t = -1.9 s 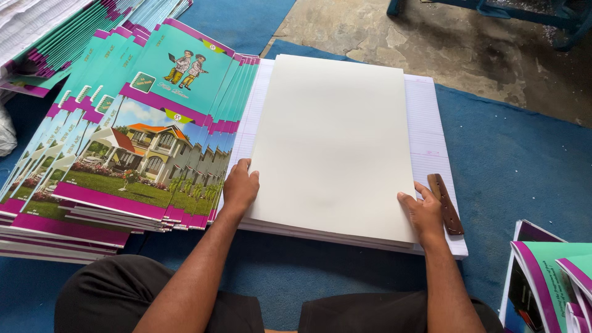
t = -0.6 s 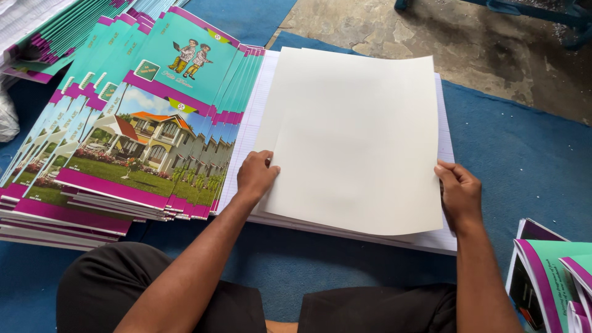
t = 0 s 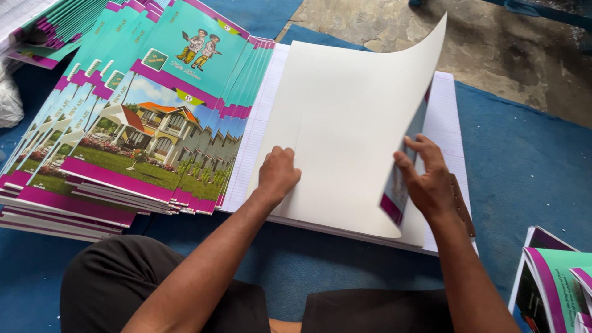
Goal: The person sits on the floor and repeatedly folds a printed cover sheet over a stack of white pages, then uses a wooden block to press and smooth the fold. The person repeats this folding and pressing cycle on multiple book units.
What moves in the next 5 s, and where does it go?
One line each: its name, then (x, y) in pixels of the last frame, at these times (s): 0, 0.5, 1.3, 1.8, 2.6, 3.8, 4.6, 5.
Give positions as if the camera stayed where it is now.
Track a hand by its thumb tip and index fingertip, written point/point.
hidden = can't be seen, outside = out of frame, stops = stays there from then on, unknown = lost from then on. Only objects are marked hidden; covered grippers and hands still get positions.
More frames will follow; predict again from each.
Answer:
printed cover sheet with white inside: (365, 141) (361, 128) (340, 121) stops
left hand: (295, 171)/(290, 160) (317, 150)/(308, 147) (314, 145)/(310, 146) (300, 152)/(286, 146) (284, 146)/(285, 145) (323, 177)/(320, 134) (318, 182)/(320, 144) (320, 183)/(315, 149)
right hand: (398, 157)/(406, 143) (341, 172)/(340, 151) (341, 125)/(366, 94) (329, 134)/(351, 105) (325, 136)/(346, 108) (325, 137)/(343, 113) (328, 141)/(346, 121) (379, 140)/(383, 130)

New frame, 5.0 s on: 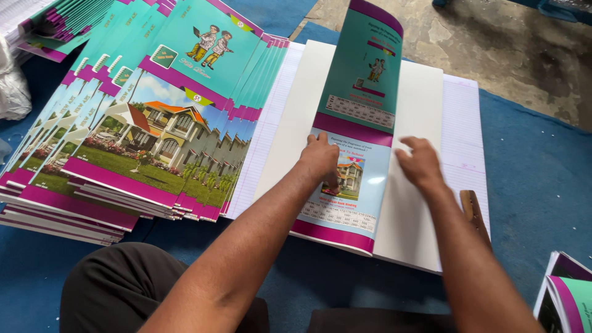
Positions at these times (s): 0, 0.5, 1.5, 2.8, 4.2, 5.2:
dark brown wooden block: (475, 218) (477, 228) (381, 178) (400, 88) (397, 106) (376, 215)
left hand: (334, 194)/(329, 157) (332, 195)/(331, 155) (330, 195)/(343, 143) stops
right hand: (397, 150)/(402, 139) (461, 204)/(476, 185) (384, 186)/(373, 168) (399, 98)/(398, 81) (396, 115)/(395, 98) (381, 220)/(366, 206)

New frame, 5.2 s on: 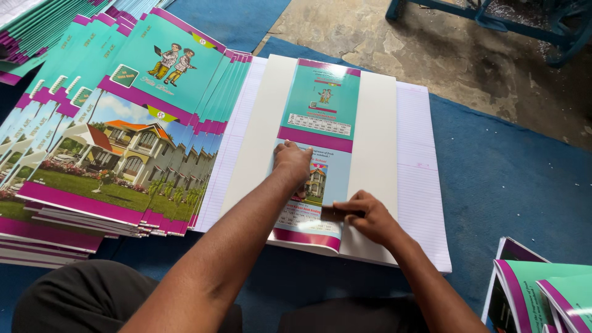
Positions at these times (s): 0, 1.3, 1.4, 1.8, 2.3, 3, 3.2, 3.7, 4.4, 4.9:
printed cover sheet with white inside: (315, 143) (318, 142) (318, 142) (313, 144) (304, 137) (244, 124) (226, 119) (187, 121) (174, 124) (180, 121)
dark brown wooden block: (342, 215) (424, 205) (430, 207) (431, 208) (439, 219) stops
left hand: (300, 197)/(311, 146) (356, 189)/(349, 161) (359, 195)/(347, 160) (348, 189)/(351, 162) (326, 163)/(328, 155) (217, 134)/(223, 95) (185, 129)/(188, 97) (139, 140)/(139, 119) (132, 151)/(126, 130) (199, 146)/(195, 139)
right hand: (348, 220)/(334, 207) (420, 204)/(431, 191) (426, 207)/(437, 194) (424, 210)/(431, 195) (387, 203)/(409, 195) (384, 207)/(404, 202) (383, 206)/(406, 200) (377, 204)/(413, 197) (382, 203)/(408, 191) (400, 197)/(405, 187)

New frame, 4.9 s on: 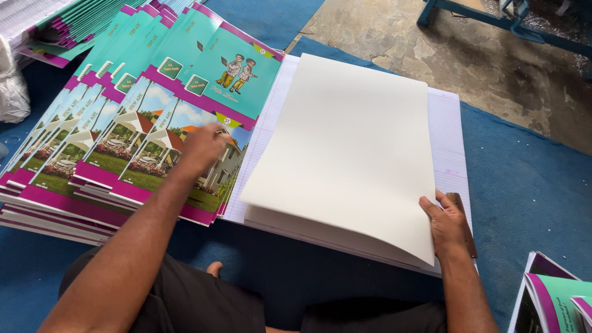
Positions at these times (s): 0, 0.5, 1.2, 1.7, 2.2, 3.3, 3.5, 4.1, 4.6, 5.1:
printed cover sheet with white inside: (350, 151) (353, 152) (361, 156) (368, 146) (353, 130) (347, 135) (346, 137) (339, 140) stops
left hand: (228, 137)/(223, 130) (272, 160)/(270, 150) (292, 177)/(287, 166) (300, 173)/(304, 157) (323, 143)/(310, 151) (311, 160)/(293, 156) (309, 163)/(293, 157) (291, 157)/(291, 155) (291, 157)/(291, 154) (300, 158)/(303, 153)
right hand: (424, 200)/(427, 191) (423, 203)/(434, 192) (427, 175)/(434, 162) (357, 174)/(355, 150) (321, 165)/(323, 150) (339, 148)/(359, 122) (336, 151)/(356, 126) (325, 153)/(345, 127) stops

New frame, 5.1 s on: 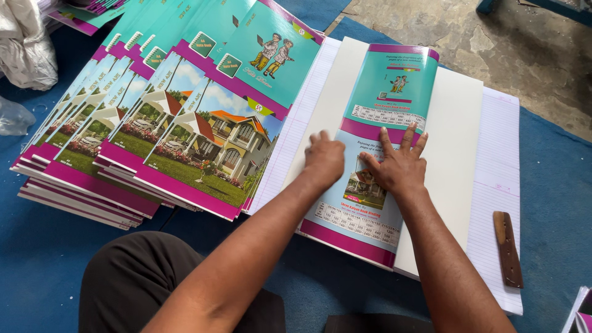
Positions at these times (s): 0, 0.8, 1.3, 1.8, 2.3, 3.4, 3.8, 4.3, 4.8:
dark brown wooden block: (507, 249) (507, 249) (507, 249) (507, 249) (513, 247) (411, 183) (417, 151) (423, 115) (430, 89)
left hand: (333, 159)/(337, 153) (357, 195)/(358, 141) (360, 194)/(370, 139) (360, 197)/(370, 140) (356, 199)/(369, 144) (358, 195)/(368, 144) (358, 195)/(368, 141) stops
right hand: (361, 156)/(384, 130) (365, 155)/(386, 130) (370, 160)/(395, 136) (472, 204)/(479, 195) (493, 240)/(513, 235) (410, 193)/(395, 169) (418, 161)/(405, 138) (425, 129)/(415, 105) (431, 104)/(429, 81)

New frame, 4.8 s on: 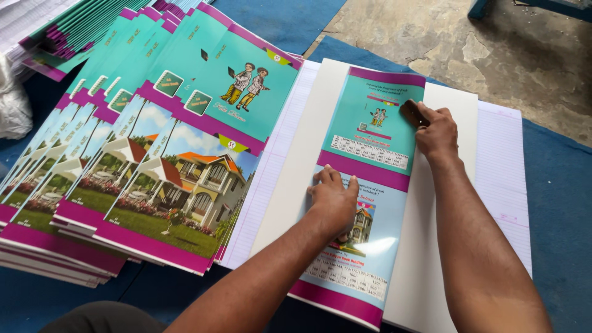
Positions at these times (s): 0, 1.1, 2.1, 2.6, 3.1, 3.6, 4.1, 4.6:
dark brown wooden block: (419, 120) (425, 104) (412, 205) (411, 287) outside outside outside outside
right hand: (425, 129)/(420, 104) (426, 117)/(424, 94) (412, 199)/(400, 177) (407, 264)/(391, 240) (407, 314)/(379, 297) (404, 320)/(379, 299) (415, 320)/(387, 299) (424, 301)/(410, 273)

